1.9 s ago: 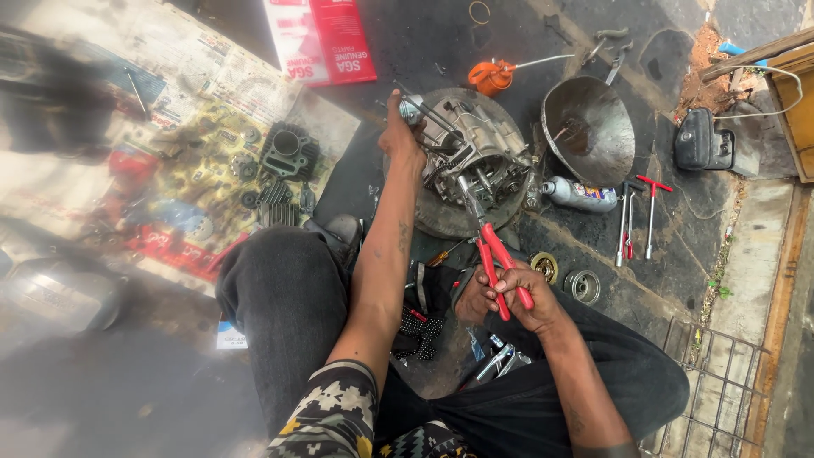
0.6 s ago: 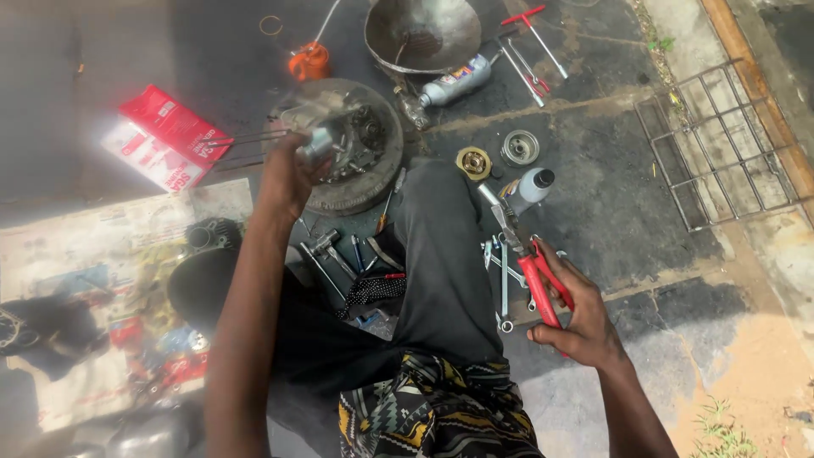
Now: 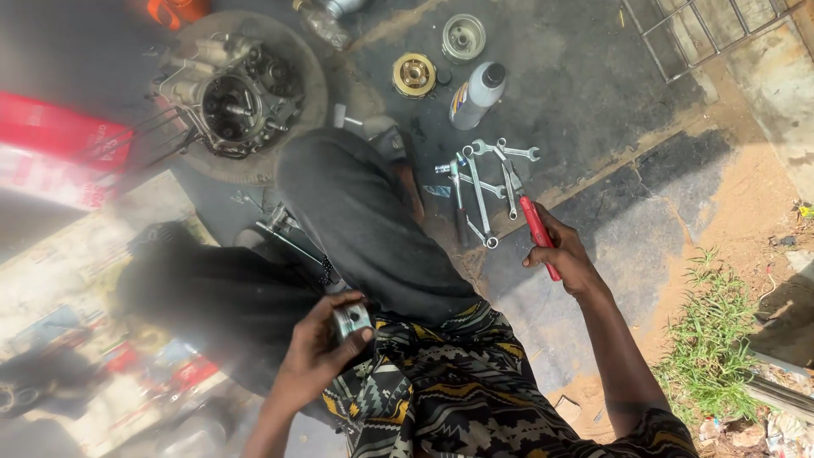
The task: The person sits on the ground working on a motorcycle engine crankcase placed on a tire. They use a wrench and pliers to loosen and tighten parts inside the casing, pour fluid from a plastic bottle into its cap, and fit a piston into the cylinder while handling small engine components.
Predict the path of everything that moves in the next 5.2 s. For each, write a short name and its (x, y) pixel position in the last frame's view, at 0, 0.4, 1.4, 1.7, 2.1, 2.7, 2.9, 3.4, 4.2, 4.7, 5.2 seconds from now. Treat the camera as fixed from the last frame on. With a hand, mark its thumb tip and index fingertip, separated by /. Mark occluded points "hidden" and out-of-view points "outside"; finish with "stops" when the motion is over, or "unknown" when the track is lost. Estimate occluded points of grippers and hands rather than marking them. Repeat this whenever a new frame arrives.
red-handled pliers: (529, 214) (476, 205) (445, 309) (505, 268) (479, 264) stops
silver piston: (352, 321) (373, 326) (357, 336) stops
grey plastic oil bottle: (477, 97) (477, 97) (477, 97) (477, 97) (477, 97) (474, 145) (478, 157) (477, 201) (505, 150) (500, 105) (489, 100)
black bottle cap: (493, 75) (493, 75) (493, 75) (493, 75) (493, 75) (491, 130) (478, 138) (459, 176) (426, 148) (399, 171) (390, 171)
left hand: (366, 332)/(359, 297) (398, 348)/(380, 308) (314, 292)/(293, 272) (319, 288)/(297, 266) (336, 288)/(314, 261) (432, 205)/(450, 169) (474, 186)/(502, 175) (458, 195)/(473, 183) (445, 162)/(434, 119) (426, 184)/(410, 143) (423, 183)/(405, 142)
right hand: (530, 265)/(529, 207) (481, 243)/(472, 205) (492, 326)/(462, 309) (523, 285)/(506, 267) (484, 240)/(504, 217) (461, 155)/(488, 145) (463, 178)/(489, 163) (445, 212)/(478, 188) (486, 167)/(529, 137) (473, 127)/(517, 81) (467, 129)/(493, 79)

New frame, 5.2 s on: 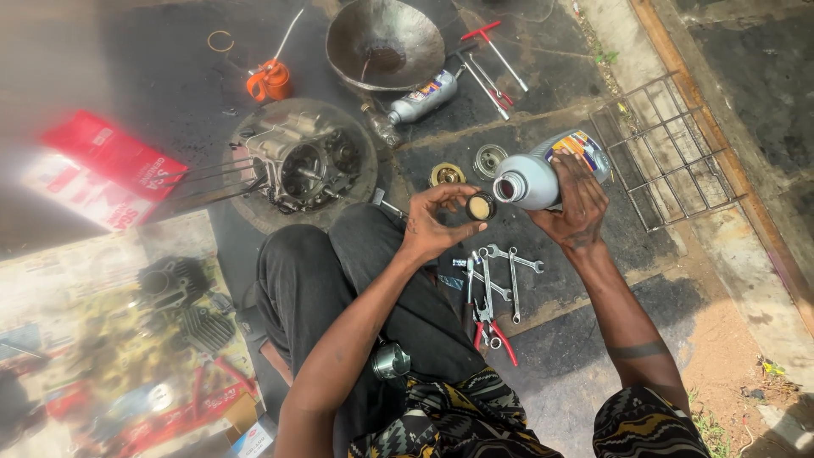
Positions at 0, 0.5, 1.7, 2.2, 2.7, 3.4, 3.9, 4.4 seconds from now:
grey plastic oil bottle: (549, 174) (550, 171) (555, 168) (556, 169) (546, 174) (544, 167) (555, 161) (560, 160)
black bottle cap: (480, 206) (473, 208) (473, 206) (476, 206) (482, 201) (497, 174) (487, 186) (481, 196)
right hand: (521, 195)/(553, 160) (530, 193)/(549, 159) (533, 189)/(548, 159) (533, 192)/(547, 160) (521, 195)/(548, 161) (517, 189)/(558, 156) (533, 185)/(556, 153) (536, 186)/(554, 158)

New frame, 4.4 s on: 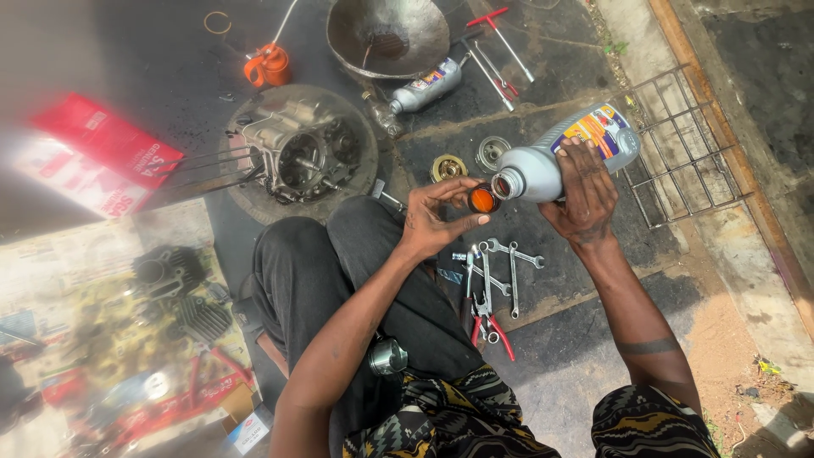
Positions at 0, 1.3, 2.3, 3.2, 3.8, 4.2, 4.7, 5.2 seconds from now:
silver piston: (388, 358) (388, 358) (388, 358) (419, 338) (417, 339) (406, 347) stops
grey plastic oil bottle: (565, 158) (544, 171) (510, 168) stops
black bottle cap: (482, 200) (488, 202) (500, 194) (499, 185) (483, 198) (464, 208) stops
left hand: (484, 217)/(480, 184) (488, 219)/(484, 182) (503, 213)/(496, 175) (427, 320)/(410, 294) (414, 376)/(412, 340) (410, 384)/(400, 375) (412, 382)/(396, 358) (396, 385)/(369, 374)
right hand: (537, 182)/(557, 154) (532, 178)/(560, 162) (525, 187)/(541, 173) (488, 194)/(517, 161) (479, 190)/(497, 168) (394, 316)/(389, 320) (389, 328)/(393, 320) (389, 324)/(396, 317)

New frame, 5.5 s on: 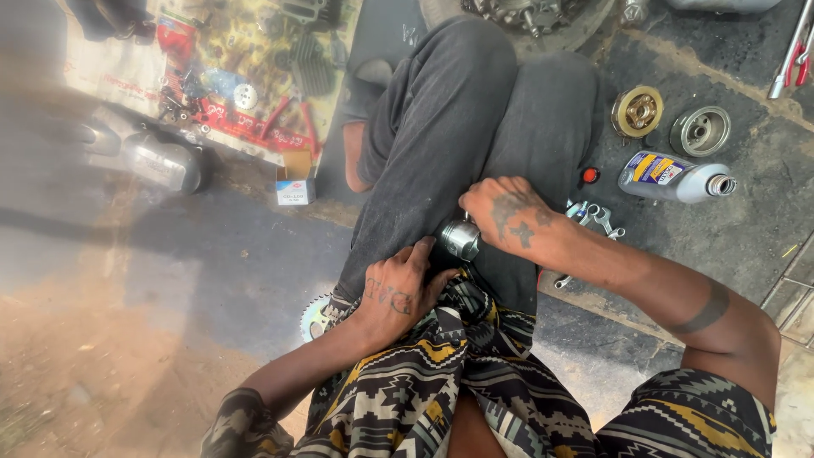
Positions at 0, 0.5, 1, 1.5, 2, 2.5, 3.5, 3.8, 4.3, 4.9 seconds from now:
silver piston: (460, 239) (459, 237) (417, 271) (443, 344) (433, 346) (444, 344) (573, 191) (575, 187) stops
steel piston pin: hidden hidden (470, 216) (613, 187) (611, 181) (607, 177) (603, 176) stops
left hand: (452, 275)/(429, 241) (470, 269)/(435, 230) (414, 285)/(395, 239) (424, 365)/(462, 320) (416, 335)/(441, 317) (431, 346)/(459, 312) (558, 221)/(577, 169) (562, 215)/(579, 160) (573, 215)/(574, 157) (569, 212)/(593, 159)
right hand: (485, 214)/(477, 212) (473, 205)/(466, 206) (495, 217)/(488, 204) (619, 195)/(621, 187) (617, 187)/(619, 181) (611, 184)/(612, 175) (605, 183)/(608, 173) stops

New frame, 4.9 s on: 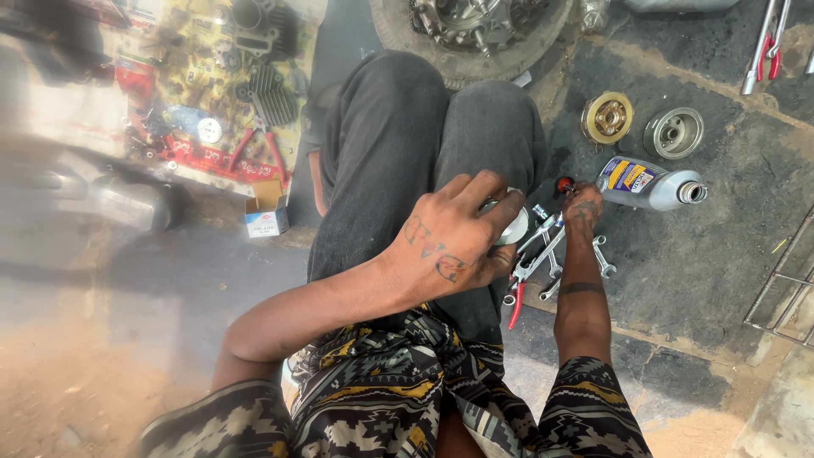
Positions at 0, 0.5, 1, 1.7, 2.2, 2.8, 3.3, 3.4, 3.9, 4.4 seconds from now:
silver piston: (511, 221) (502, 210) (704, 175) (696, 132) (677, 135) (669, 132) (706, 101) (708, 96) (684, 114) (693, 123)
steel piston pin: (568, 190) hidden hidden (581, 198) (722, 174) (704, 159) (718, 146) (720, 145) (717, 152) (707, 158)
left hand: (504, 251)/(519, 199) (493, 240)/(511, 190) (699, 203)/(708, 140) (679, 147)/(681, 107) (677, 148)/(671, 108) (674, 142)/(661, 108) (679, 139)/(688, 90) (684, 125)/(685, 81) (686, 112)/(704, 86) (689, 134)/(715, 97)
right hand: (571, 195)/(575, 186) (571, 196)/(576, 188) (577, 196)/(583, 195) (578, 203)/(585, 202) (714, 192)/(742, 180) (702, 173)/(725, 156) (704, 166)/(730, 147) (705, 164)/(733, 147) (711, 165)/(745, 149) (692, 167)/(713, 150)

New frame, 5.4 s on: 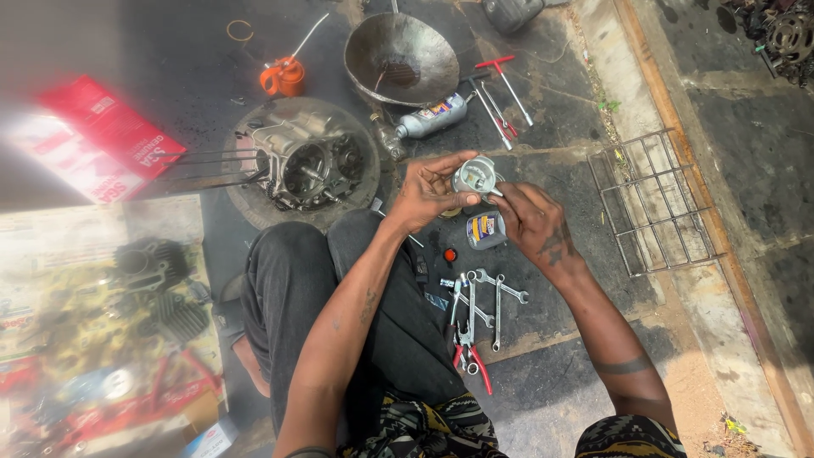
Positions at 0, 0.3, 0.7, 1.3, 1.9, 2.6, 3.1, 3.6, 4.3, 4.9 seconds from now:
silver piston: (476, 178) (469, 182) (439, 203) (313, 222) (207, 169) (182, 186) (155, 197) (153, 202) (171, 197) (199, 194)
left hand: (474, 201)/(477, 154) (467, 205)/(472, 157) (436, 236)/(457, 176) (327, 257)/(339, 184) (201, 190)/(185, 161) (168, 189)/(162, 184) (153, 218)/(153, 203) (145, 219)/(149, 206) (168, 212)/(162, 191) (193, 199)/(182, 190)
right hand: (495, 200)/(498, 186) (488, 206)/(491, 193) (458, 225)/(455, 206) (354, 239)/(322, 202) (223, 168)/(216, 146) (190, 189)/(190, 172) (263, 182)/(258, 199) (263, 182)/(249, 198) (258, 179)/(246, 187) (260, 178)/(242, 178)

